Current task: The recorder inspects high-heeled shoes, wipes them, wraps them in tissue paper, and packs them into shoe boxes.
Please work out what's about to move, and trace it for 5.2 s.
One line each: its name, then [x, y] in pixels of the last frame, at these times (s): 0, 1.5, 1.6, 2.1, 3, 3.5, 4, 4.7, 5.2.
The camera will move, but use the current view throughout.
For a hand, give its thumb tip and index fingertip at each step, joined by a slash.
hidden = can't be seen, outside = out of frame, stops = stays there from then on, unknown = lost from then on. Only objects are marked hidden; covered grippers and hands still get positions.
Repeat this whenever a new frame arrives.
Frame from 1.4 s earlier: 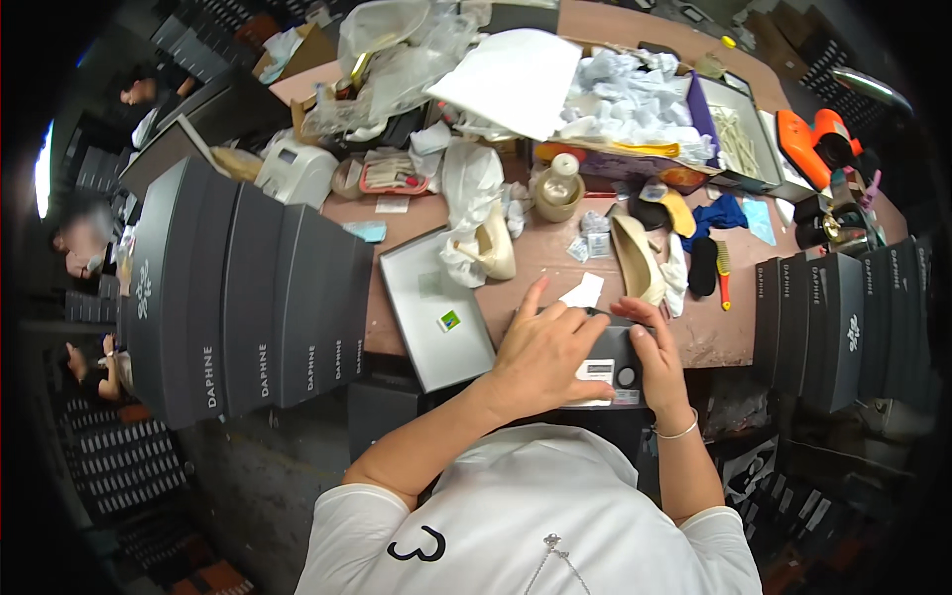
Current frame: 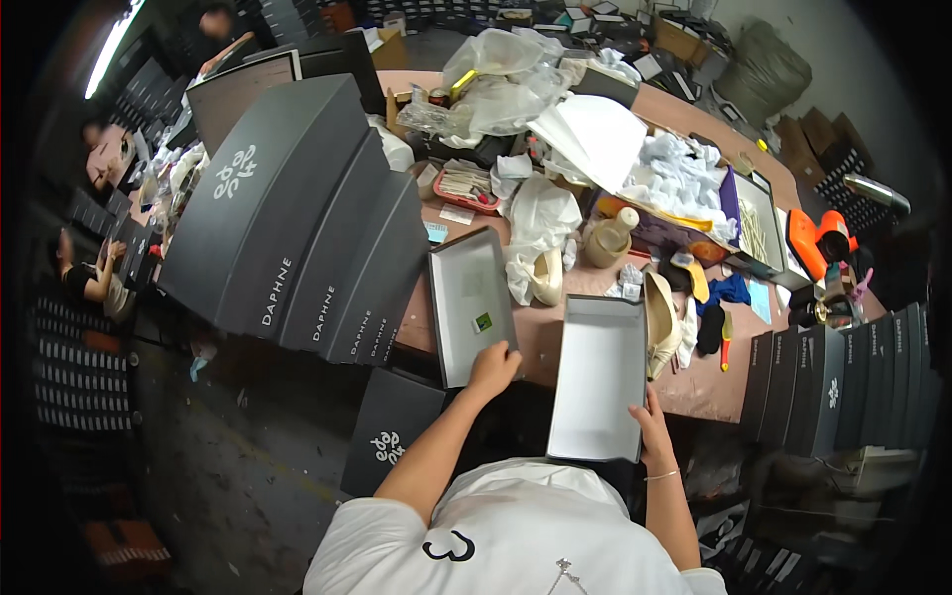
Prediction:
dark grey shoe box base: [598, 378] [581, 366] [587, 361] [585, 374] [570, 380] [535, 392] [536, 408] [573, 411] [552, 399]
dark grey DAPHNE shoe box lid: [473, 306] [583, 350] [592, 343] [579, 315] [568, 321] [562, 324] [543, 348] [575, 356] [492, 362]
left hand: [518, 351]/[507, 354] [558, 383]/[549, 363] [556, 375]/[556, 363] [548, 404]/[591, 418] [493, 414]/[466, 364] [423, 404]/[434, 341] [430, 412]/[419, 329] [537, 444]/[492, 345] [512, 451]/[453, 386]
right hand: [631, 407]/[640, 380] [613, 366]/[607, 365] [635, 377]/[625, 367] [646, 393]/[619, 372] [623, 391]/[600, 380] [613, 426]/[635, 365] [623, 449]/[641, 372] [650, 403]/[625, 389] [625, 396]/[594, 388]

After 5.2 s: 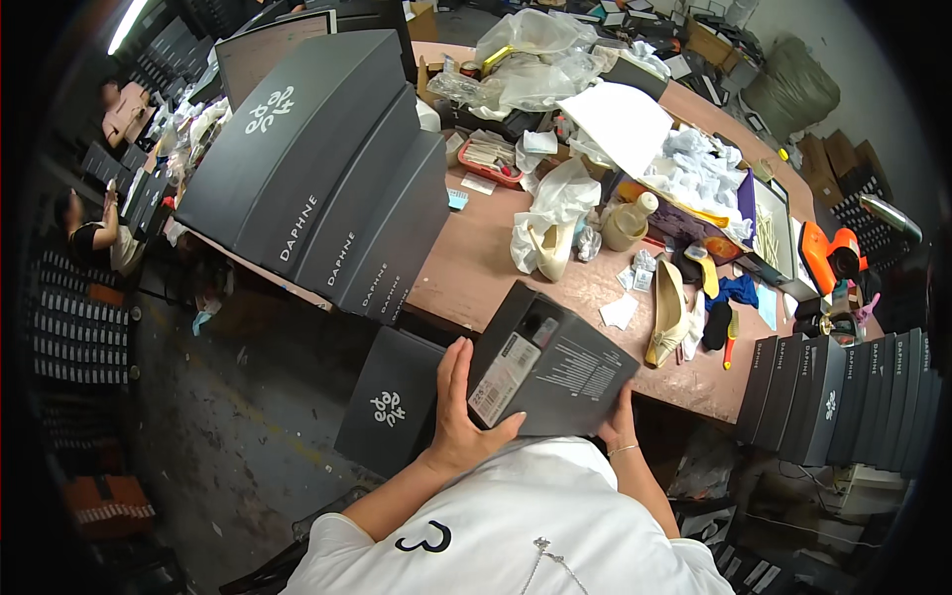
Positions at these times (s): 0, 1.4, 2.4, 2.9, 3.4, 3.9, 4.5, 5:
dark grey shoe box base: [558, 372] [600, 367] [612, 365] [612, 352] [607, 345] [571, 339] [583, 326] [618, 374]
dark grey DAPHNE shoe box lid: [503, 327] [598, 319] [608, 320] [599, 311] [594, 303] [558, 274] [553, 272] [614, 347]
white barcode label sticker: [501, 379] [590, 378] [601, 378] [591, 373] [601, 451] [706, 468] hidden hidden
left hand: [516, 417]/[464, 343] [578, 394]/[585, 336] [589, 396]/[593, 337] [583, 418]/[590, 322] [563, 398]/[583, 310] [527, 322]/[534, 283] [536, 313]/[525, 274] [598, 391]/[604, 340]
right hand: [629, 379]/[599, 369] [623, 356]/[633, 328] [630, 368]/[648, 338] [610, 387]/[614, 377] [616, 444]/[629, 430] [703, 474]/[710, 471] [659, 441]/[657, 434] [674, 355]/[641, 333]

